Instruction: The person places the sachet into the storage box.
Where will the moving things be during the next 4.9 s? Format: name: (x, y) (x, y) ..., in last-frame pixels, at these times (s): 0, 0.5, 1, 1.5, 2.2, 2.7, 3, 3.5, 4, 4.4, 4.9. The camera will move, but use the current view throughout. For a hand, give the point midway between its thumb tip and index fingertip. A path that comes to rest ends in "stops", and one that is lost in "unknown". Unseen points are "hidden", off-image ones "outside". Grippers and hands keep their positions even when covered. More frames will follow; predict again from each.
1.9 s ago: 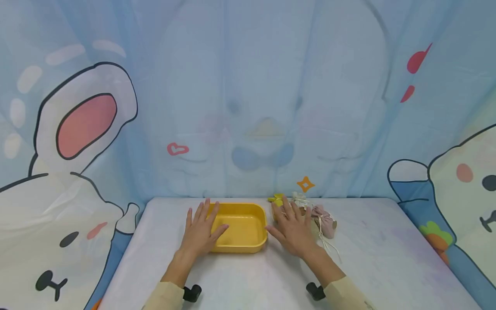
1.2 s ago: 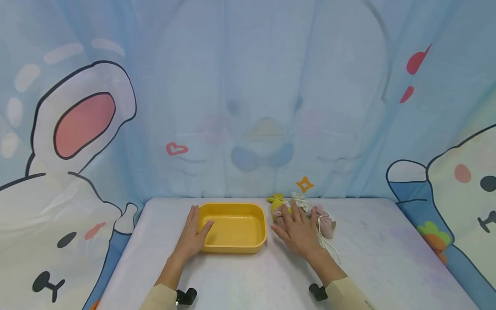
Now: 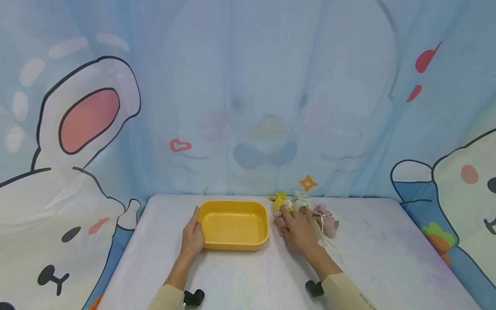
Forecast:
pink drawstring sachet: (281, 218) (282, 210) (268, 209) (253, 212) (243, 213) (236, 213) (231, 212) (223, 214) (220, 217) stops
right hand: (294, 215) (292, 201) (278, 202) (263, 205) (254, 207) (248, 207) (243, 206) (235, 208) (232, 208) (234, 207) (237, 206)

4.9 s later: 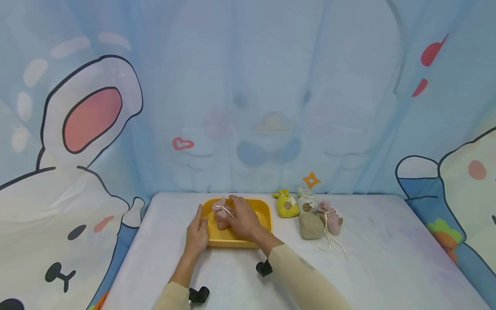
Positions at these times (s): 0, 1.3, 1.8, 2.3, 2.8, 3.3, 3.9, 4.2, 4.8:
right hand: (240, 204) (255, 198) (264, 200) (271, 201) (280, 202) (285, 203) (290, 204) (295, 207) (308, 210)

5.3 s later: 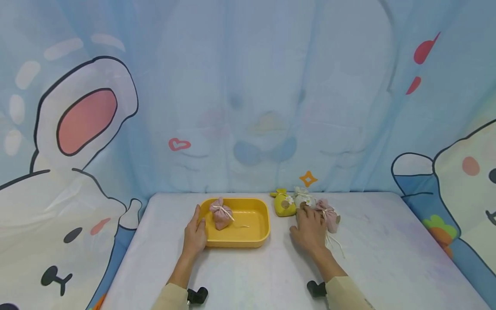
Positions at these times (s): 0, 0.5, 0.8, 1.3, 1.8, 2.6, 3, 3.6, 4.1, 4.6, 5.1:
beige burlap sachet: hidden (303, 220) (302, 219) (297, 221) (295, 218) (288, 209) (279, 205) (270, 203) (262, 204) (257, 205) (246, 209)
right hand: (308, 215) (315, 214) (313, 215) (308, 218) (306, 214) (298, 206) (292, 203) (282, 198) (274, 201) (271, 202) (260, 206)

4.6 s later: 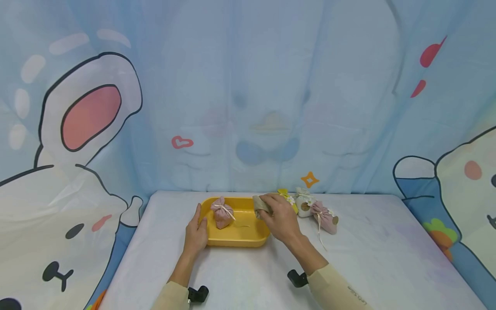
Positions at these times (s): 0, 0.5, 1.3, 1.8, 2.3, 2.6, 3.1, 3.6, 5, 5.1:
beige burlap sachet: (260, 205) (250, 209) (241, 212) (238, 214) (237, 214) (236, 214) (235, 215) (234, 215) (241, 214) (241, 214)
right hand: (272, 202) (262, 206) (254, 209) (251, 210) (251, 207) (250, 206) (247, 209) (247, 210) (255, 204) (257, 201)

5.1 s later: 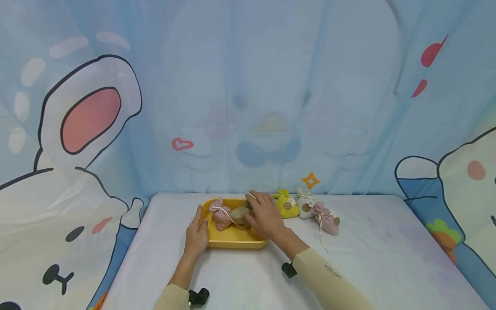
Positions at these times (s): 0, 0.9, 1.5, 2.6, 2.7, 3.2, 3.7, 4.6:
yellow drawstring sachet: (287, 205) (287, 205) (287, 205) (279, 200) (279, 201) (281, 199) (280, 200) (275, 201)
right hand: (258, 203) (273, 193) (285, 191) (293, 197) (293, 197) (295, 197) (296, 198) (290, 201)

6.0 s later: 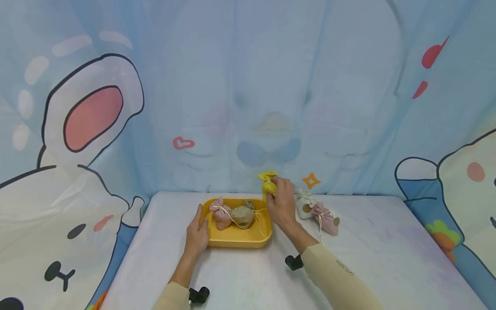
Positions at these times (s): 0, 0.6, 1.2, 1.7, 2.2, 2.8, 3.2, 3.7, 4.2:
yellow drawstring sachet: (270, 186) (255, 189) (246, 195) (243, 199) (240, 203) (232, 209) (226, 215) (222, 219) (220, 223)
right hand: (283, 184) (269, 186) (259, 192) (256, 197) (255, 202) (249, 207) (242, 215) (238, 218) (236, 223)

